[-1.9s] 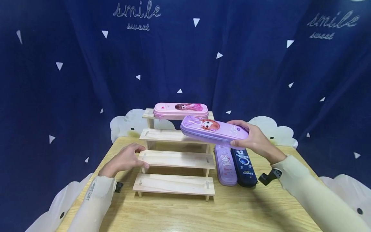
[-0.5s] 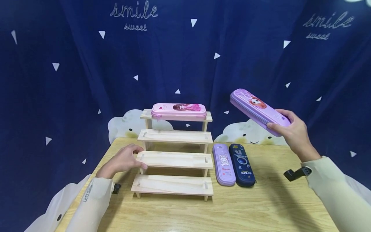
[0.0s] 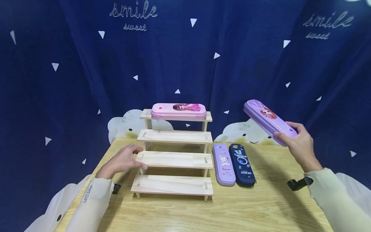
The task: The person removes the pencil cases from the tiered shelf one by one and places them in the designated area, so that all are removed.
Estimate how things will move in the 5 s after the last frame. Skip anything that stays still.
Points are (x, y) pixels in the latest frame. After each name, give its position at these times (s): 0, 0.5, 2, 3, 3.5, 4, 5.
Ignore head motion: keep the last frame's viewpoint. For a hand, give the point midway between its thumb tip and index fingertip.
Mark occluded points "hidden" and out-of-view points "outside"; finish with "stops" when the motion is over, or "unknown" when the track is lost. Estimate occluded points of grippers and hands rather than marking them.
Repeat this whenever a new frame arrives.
purple pencil case with red-haired girl: (270, 121) (267, 137) (261, 160) (260, 162) (261, 164) (262, 169) (262, 169)
right hand: (282, 128) (278, 144) (270, 167) (267, 169) (267, 167) (271, 146) (253, 100)

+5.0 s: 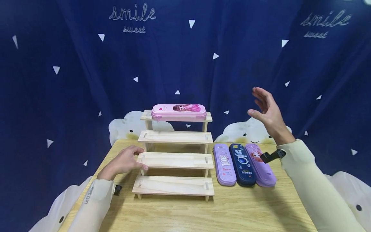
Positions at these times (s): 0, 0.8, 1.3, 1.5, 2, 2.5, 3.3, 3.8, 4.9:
pink pencil case with girl in pink dress: (179, 111) (179, 111) (179, 111) (179, 111) (179, 111) (179, 111) (186, 112) (195, 113) (214, 116)
right hand: (252, 100) (218, 98) (204, 105) (200, 107) (195, 110) (194, 111) (200, 113) (208, 115) (228, 118)

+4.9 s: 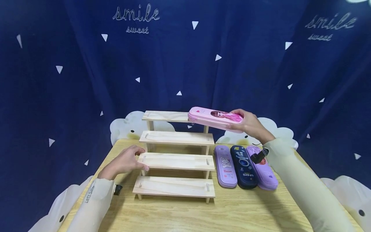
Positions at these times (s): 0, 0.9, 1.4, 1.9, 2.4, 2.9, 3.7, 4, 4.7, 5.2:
pink pencil case with girl in pink dress: (216, 118) (245, 117) (263, 117) (279, 122) (288, 129) (293, 141) (281, 157) (278, 160) (276, 162) (275, 163)
right hand: (230, 120) (259, 120) (277, 122) (293, 128) (302, 136) (305, 149) (291, 164) (288, 168) (286, 171) (285, 171)

